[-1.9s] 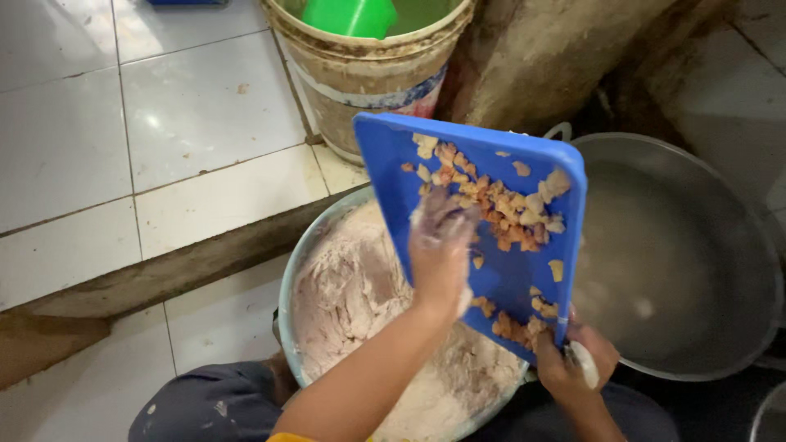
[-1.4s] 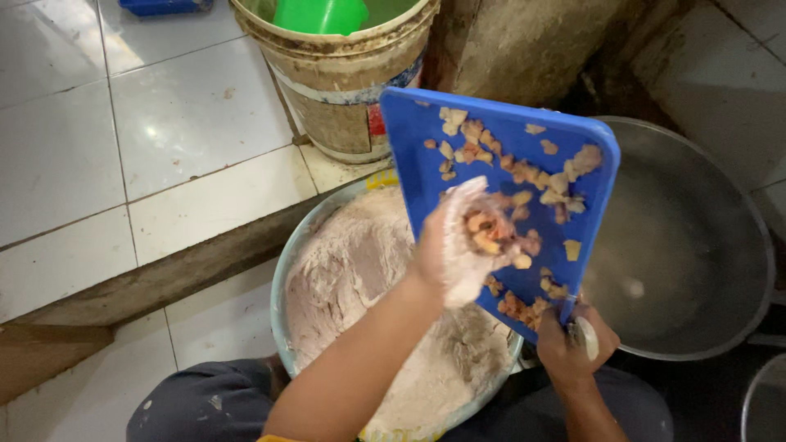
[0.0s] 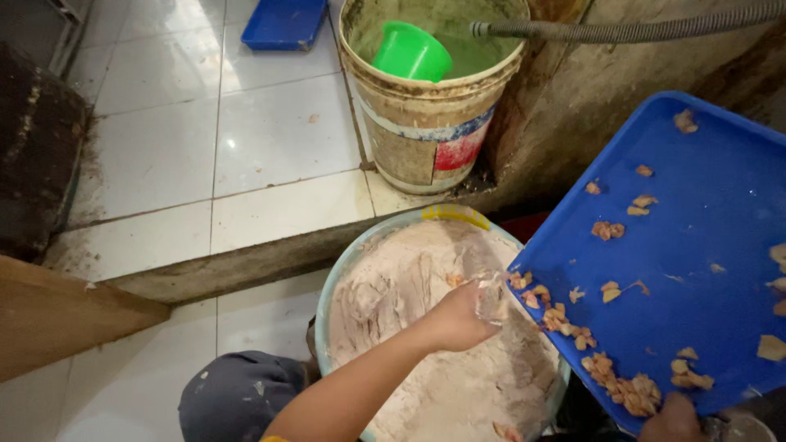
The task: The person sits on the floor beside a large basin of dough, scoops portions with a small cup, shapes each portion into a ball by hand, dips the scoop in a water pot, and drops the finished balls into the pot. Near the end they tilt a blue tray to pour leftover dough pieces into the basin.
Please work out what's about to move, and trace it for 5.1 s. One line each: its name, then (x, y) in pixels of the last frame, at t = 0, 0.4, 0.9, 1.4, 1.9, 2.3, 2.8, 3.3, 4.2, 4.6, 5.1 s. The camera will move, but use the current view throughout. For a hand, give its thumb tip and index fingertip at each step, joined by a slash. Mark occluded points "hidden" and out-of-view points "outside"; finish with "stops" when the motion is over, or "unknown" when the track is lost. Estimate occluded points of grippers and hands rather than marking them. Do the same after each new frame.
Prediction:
blue plastic tray with meat scraps: (669, 264) (704, 266) (677, 263) (693, 264) (622, 268) (514, 264) (330, 256) (268, 202) (290, 207) stops
small metal scoop with dark handle: (741, 428) outside outside outside (718, 406) (598, 363) (566, 341) (591, 363) hidden hidden hidden
left hand: (510, 324)/(517, 276) (491, 317)/(486, 281) (514, 351)/(542, 326) (505, 342)/(500, 309) (480, 384)/(466, 356) (434, 334)/(445, 346) (297, 323)/(319, 332) (257, 221)/(280, 232) (397, 327)/(392, 313) (409, 399)/(392, 366) (452, 428)/(439, 413)
right hand: (684, 365)/(720, 371) (699, 407)/(752, 415) (653, 396)/(667, 401) (685, 399)/(713, 407) (651, 352)/(664, 352) (547, 322)/(553, 320) (531, 322)/(528, 326) (536, 326)/(524, 342) (663, 368)/(656, 379) (652, 361)/(647, 368) (679, 330)/(676, 333)

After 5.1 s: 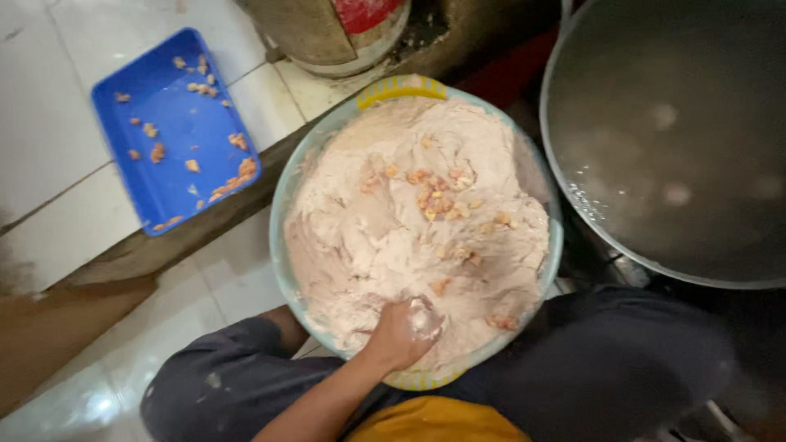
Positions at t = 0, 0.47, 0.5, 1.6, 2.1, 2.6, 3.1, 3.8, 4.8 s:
small metal scoop with dark handle: hidden (650, 203) (655, 201) (484, 287) (629, 168) (581, 236) (493, 308) (639, 160) (484, 300)
pale dough ball: hidden hidden hidden (477, 285) (618, 165) hidden hidden hidden hidden
pale dough ball: hidden hidden hidden hidden hidden (470, 296) (486, 306) (626, 160) hidden
left hand: (446, 326)/(432, 313) (473, 296)/(470, 291) (475, 293)/(472, 286) (487, 301)/(467, 280) (496, 367)/(488, 346) (485, 305)/(482, 293) (502, 319)/(486, 301) (508, 365)/(512, 346) (490, 303)/(482, 291)
right hand: (702, 161)/(698, 162) (636, 218)/(648, 205) (642, 218)/(654, 202) (503, 307)/(487, 285) (630, 175)/(638, 143) (592, 267)/(593, 247) (514, 329)/(499, 303) (636, 167)/(652, 137) (505, 321)/(497, 290)

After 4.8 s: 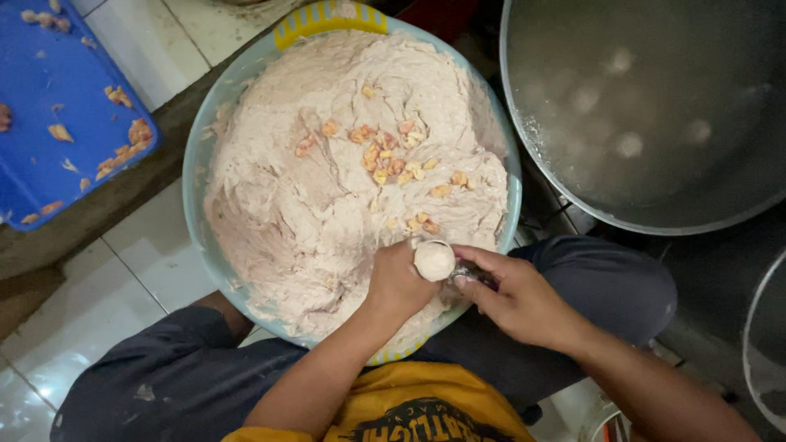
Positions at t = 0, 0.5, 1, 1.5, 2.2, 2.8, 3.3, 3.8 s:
small metal scoop with dark handle: (440, 262) (550, 99) (614, 71) (482, 207) (439, 251) (547, 93) (566, 65) (561, 102)
pale dough ball: (434, 260) (546, 93) (580, 75) hidden hidden hidden hidden hidden
pale dough ball: hidden hidden hidden (411, 242) (432, 250) (543, 86) hidden hidden
left hand: (446, 262)/(437, 250) (425, 272)/(408, 266) (436, 263)/(411, 240) (440, 250)/(425, 234) (444, 254)/(435, 240) (380, 264)/(388, 250) (376, 223)/(366, 222) (406, 249)/(408, 240)
right hand: (462, 282)/(452, 250) (550, 129)/(540, 105) (596, 104)/(619, 74) (504, 233)/(503, 216) (460, 271)/(451, 229) (550, 123)/(552, 82) (561, 113)/(582, 68) (559, 146)/(576, 125)

